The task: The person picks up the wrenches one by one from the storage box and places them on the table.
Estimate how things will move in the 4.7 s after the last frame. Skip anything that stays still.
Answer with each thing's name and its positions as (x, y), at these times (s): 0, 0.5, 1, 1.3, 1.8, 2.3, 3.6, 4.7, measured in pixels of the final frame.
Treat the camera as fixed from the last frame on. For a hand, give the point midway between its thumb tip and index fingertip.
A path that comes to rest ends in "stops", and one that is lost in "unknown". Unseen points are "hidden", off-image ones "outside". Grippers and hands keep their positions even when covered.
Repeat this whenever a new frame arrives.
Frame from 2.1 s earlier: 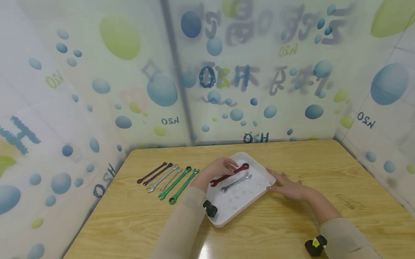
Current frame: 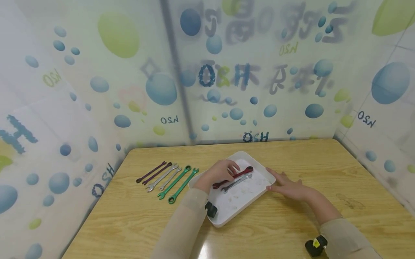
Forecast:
red combination wrench: (233, 178) (233, 177) (234, 177) (236, 176) (237, 167) (226, 160) (166, 165) (147, 163)
left hand: (234, 175) (233, 175) (234, 175) (236, 173) (235, 165) (225, 158) (166, 161) (145, 161)

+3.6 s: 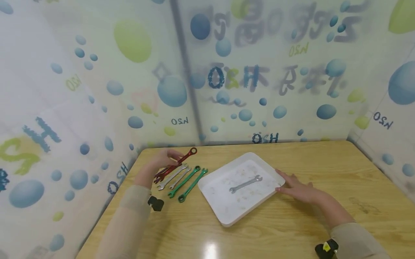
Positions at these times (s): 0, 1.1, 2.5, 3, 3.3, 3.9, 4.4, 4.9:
red combination wrench: (176, 165) (158, 162) (159, 163) (156, 168) stops
left hand: (176, 161) (156, 161) (154, 164) (157, 159) (161, 158) (177, 159) (192, 160) (209, 162)

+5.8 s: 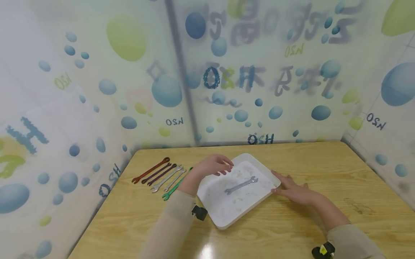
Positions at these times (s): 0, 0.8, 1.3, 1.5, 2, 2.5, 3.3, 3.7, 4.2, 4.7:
silver open-end wrench: (241, 185) (241, 185) (241, 185) (241, 185) (242, 185) (241, 184) (242, 184) (241, 184) (243, 179) (239, 172)
left hand: (229, 166) (238, 167) (240, 177) (239, 179) (239, 183) (238, 182) (237, 185) (236, 185) (239, 180) (236, 173)

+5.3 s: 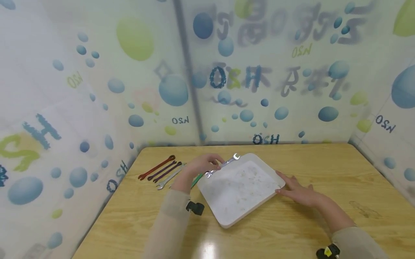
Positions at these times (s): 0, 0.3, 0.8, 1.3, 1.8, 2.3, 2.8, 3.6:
silver open-end wrench: (222, 165) (209, 163) (192, 163) (177, 162) (160, 162) (156, 161) stops
left hand: (219, 166) (205, 165) (188, 163) (172, 163) (158, 162) (152, 161) stops

